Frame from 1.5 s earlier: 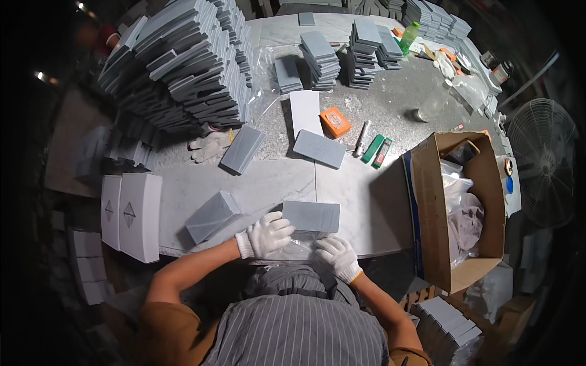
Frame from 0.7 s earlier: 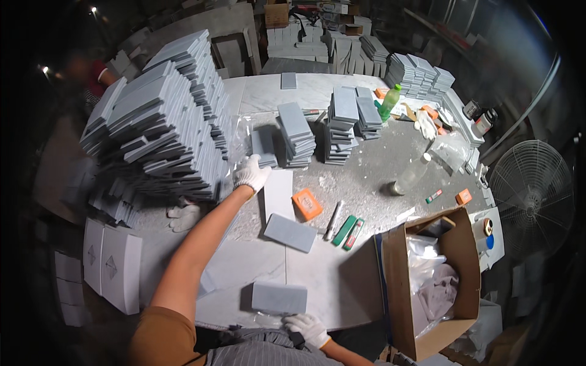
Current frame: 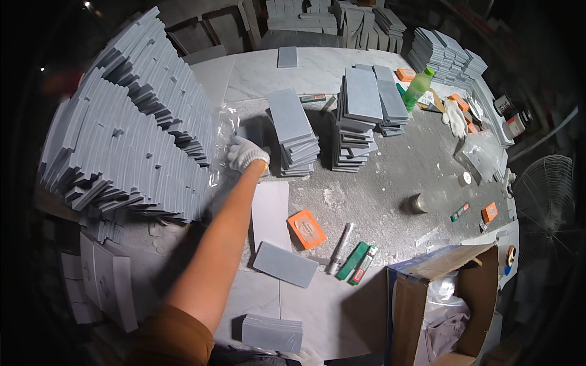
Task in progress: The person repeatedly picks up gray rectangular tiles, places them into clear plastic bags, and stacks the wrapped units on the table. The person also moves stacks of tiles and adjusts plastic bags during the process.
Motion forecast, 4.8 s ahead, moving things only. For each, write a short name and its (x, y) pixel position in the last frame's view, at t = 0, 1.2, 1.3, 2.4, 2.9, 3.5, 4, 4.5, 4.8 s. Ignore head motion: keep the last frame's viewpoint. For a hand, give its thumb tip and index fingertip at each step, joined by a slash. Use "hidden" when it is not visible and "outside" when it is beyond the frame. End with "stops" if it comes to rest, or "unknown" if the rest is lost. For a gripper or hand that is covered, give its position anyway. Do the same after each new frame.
gray rectangular tile: (249, 139) (277, 334) (278, 335) (280, 335) (276, 325) hidden hidden hidden hidden
clear plastic bag: (279, 353) (271, 347) (271, 347) (271, 353) (276, 326) (271, 305) (281, 301) (277, 308) (274, 312)
left hand: (244, 146)/(237, 143) (262, 341)/(279, 325) (263, 341)/(279, 325) (270, 344)/(273, 317) (260, 332)/(251, 303) (264, 304)/(263, 305) (264, 297)/(260, 293) (269, 188)/(257, 178) (272, 160)/(245, 151)
right hand: (292, 356)/(284, 348) (286, 354)/(285, 352) (286, 354)/(285, 352) (286, 360)/(283, 359) (297, 304)/(296, 305) (296, 318)/(295, 310) (299, 300)/(300, 307) (298, 306)/(297, 311) (297, 312)/(297, 316)

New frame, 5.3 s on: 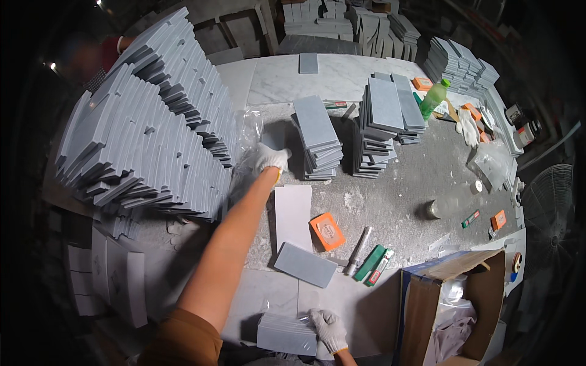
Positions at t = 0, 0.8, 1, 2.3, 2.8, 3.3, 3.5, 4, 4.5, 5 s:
stack of gray tiles: (287, 334) (287, 334) (287, 334) (287, 334) (289, 337) (299, 337) (299, 343) (286, 337) (287, 342) (292, 332)
gray rectangular tile: (274, 143) (233, 240) (247, 295) (288, 339) (279, 357) (291, 353) (291, 359) (278, 351) (280, 354) hidden
clear plastic bag: (289, 311) (290, 309) (289, 309) (279, 316) (280, 349) (297, 348) (291, 358) (279, 349) (281, 352) (287, 340)
left hand: (289, 154)/(261, 146) (233, 241)/(266, 219) (237, 284)/(267, 268) (268, 318)/(256, 287) (262, 344)/(264, 342) (296, 350)/(307, 333) (298, 346)/(305, 330) (278, 345)/(287, 324) (282, 343)/(293, 327) (280, 333)/(266, 304)
right hand: (313, 313)/(311, 316) (313, 304)/(313, 311) (313, 301)/(314, 309) (317, 303)/(315, 297) (318, 351)/(313, 349) (326, 360)/(325, 357) (300, 352)/(315, 332) (294, 352)/(302, 325) (296, 351)/(300, 327) (316, 334)/(328, 318)

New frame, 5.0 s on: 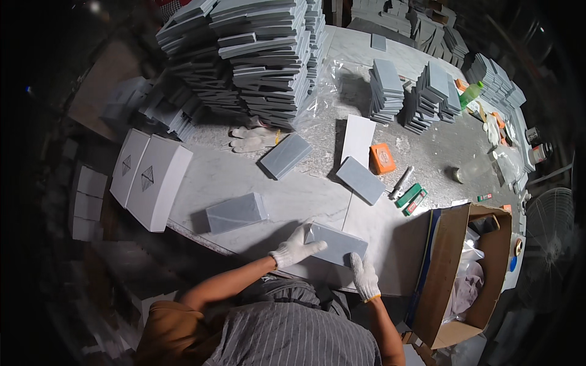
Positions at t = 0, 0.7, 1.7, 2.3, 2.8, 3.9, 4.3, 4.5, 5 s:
stack of gray tiles: (336, 245) (336, 245) (256, 215) stops
plastic-wrapped tile bundle: (236, 212) (238, 215) (214, 185) stops
clear plastic bag: (336, 245) (336, 244) (256, 214) stops
clear plastic bag: hidden hidden (323, 107) (330, 118) (332, 151) (315, 218) (348, 209) (384, 243) (424, 244)
clear plastic sheets: (328, 89) (328, 89) (328, 89) (329, 120) (332, 143) (287, 208) (275, 138) (303, 114) (302, 87)
left hand: (325, 244)/(315, 217) (268, 239)/(271, 229) (296, 147)/(285, 140) (329, 169)/(325, 163) (334, 216)/(332, 208) (289, 210)/(292, 198) (279, 127)/(283, 121) (310, 113)/(316, 110) (305, 104)/(301, 100)
right hand: (352, 257)/(362, 247) (355, 258)/(361, 252) (273, 220)/(292, 206) (342, 234)/(336, 230) (340, 208)/(334, 209) (321, 249)/(339, 218) (378, 239)/(381, 238) (396, 258)/(396, 259) (390, 261)/(392, 260)

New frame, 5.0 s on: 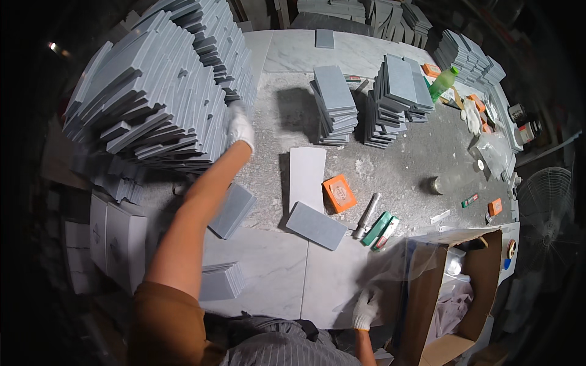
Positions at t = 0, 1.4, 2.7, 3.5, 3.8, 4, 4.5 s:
clear plastic bag: (398, 274) (358, 295) (328, 307) (324, 287) (305, 278) (308, 284) (305, 296)
clear plastic sheets: (238, 114) (242, 155) stops
left hand: (245, 133)/(239, 130) (345, 284)/(344, 243) (307, 225)/(306, 222) (332, 298)/(324, 276) (323, 278)/(320, 270) (315, 280)/(318, 272) (287, 276)/(285, 262)
right hand: (366, 289)/(370, 286) (335, 300)/(338, 293) (352, 340)/(375, 336) (337, 308)/(344, 311) (330, 312)/(358, 307) (332, 310)/(360, 300) (319, 321)/(324, 323)

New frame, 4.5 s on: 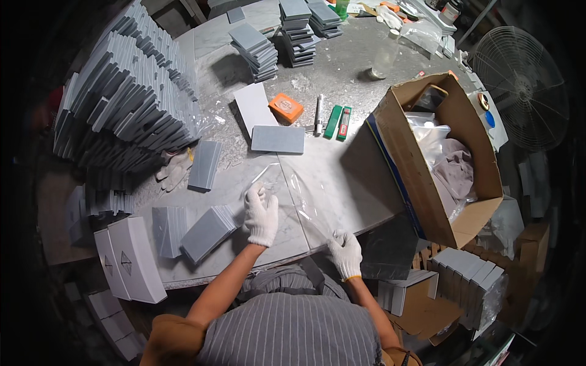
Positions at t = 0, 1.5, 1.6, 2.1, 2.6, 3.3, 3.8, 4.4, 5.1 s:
clear plastic bag: (293, 201) (284, 212) (288, 214) (299, 216) (309, 220) (301, 232) (278, 221) (273, 198) (273, 196)
gray rectangular tile: (204, 164) (204, 164) (204, 164) (204, 164) (204, 164) (204, 164) (204, 164) (201, 166) (240, 159)
left hand: (275, 199)/(266, 185) (277, 186)/(278, 177) (294, 184)/(302, 170) (290, 166)/(294, 160) (304, 183)/(307, 168) (308, 225)/(311, 203) (293, 200)/(297, 187) (236, 159)/(230, 152) (245, 176)/(233, 147)
right hand: (331, 240)/(337, 241) (302, 256)/(309, 251) (303, 257)/(308, 252) (315, 256)/(314, 256) (337, 265)/(333, 263) (327, 265)/(337, 260) (297, 208)/(293, 195) (294, 187)/(290, 172) (293, 184)/(290, 170)

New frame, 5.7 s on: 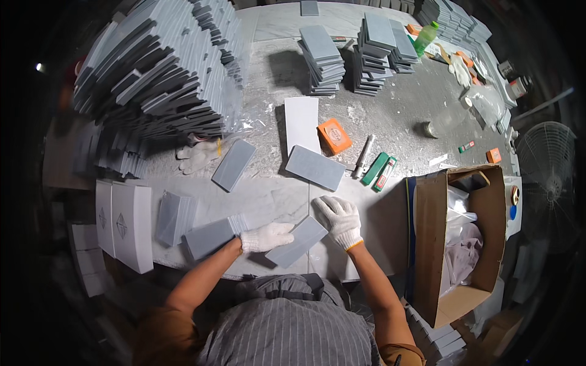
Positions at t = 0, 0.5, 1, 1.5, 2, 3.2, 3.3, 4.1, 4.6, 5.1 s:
clear plastic bag: (298, 224) (307, 218) (304, 215) (305, 212) (303, 208) (302, 235) (308, 234) (300, 230) (300, 236) (298, 239)
gray rectangular tile: (297, 242) (305, 239) (305, 239) (305, 239) (305, 239) (305, 236) (307, 235) (296, 228) (299, 239) (296, 249)
gray rectangular tile: (315, 167) (315, 167) (316, 163) (305, 235) (306, 235) (304, 234) (304, 233) (295, 229) (300, 235) (299, 237)
left hand: (292, 241)/(300, 231) (312, 201)/(317, 192) (311, 180)/(318, 156) (300, 251)/(307, 229) (302, 249)/(312, 225) (280, 222)/(273, 205) (294, 228)/(295, 218) (306, 249)/(317, 240) (319, 116)/(302, 101) (335, 52)/(304, 41)
right hand: (326, 216)/(319, 201) (329, 212)/(320, 200) (327, 215)/(320, 201) (329, 209)/(321, 196) (329, 208)/(322, 196) (336, 243)/(330, 238) (338, 243)/(330, 238) (316, 243)/(316, 226) (316, 246)/(316, 231) (314, 248)/(313, 233)

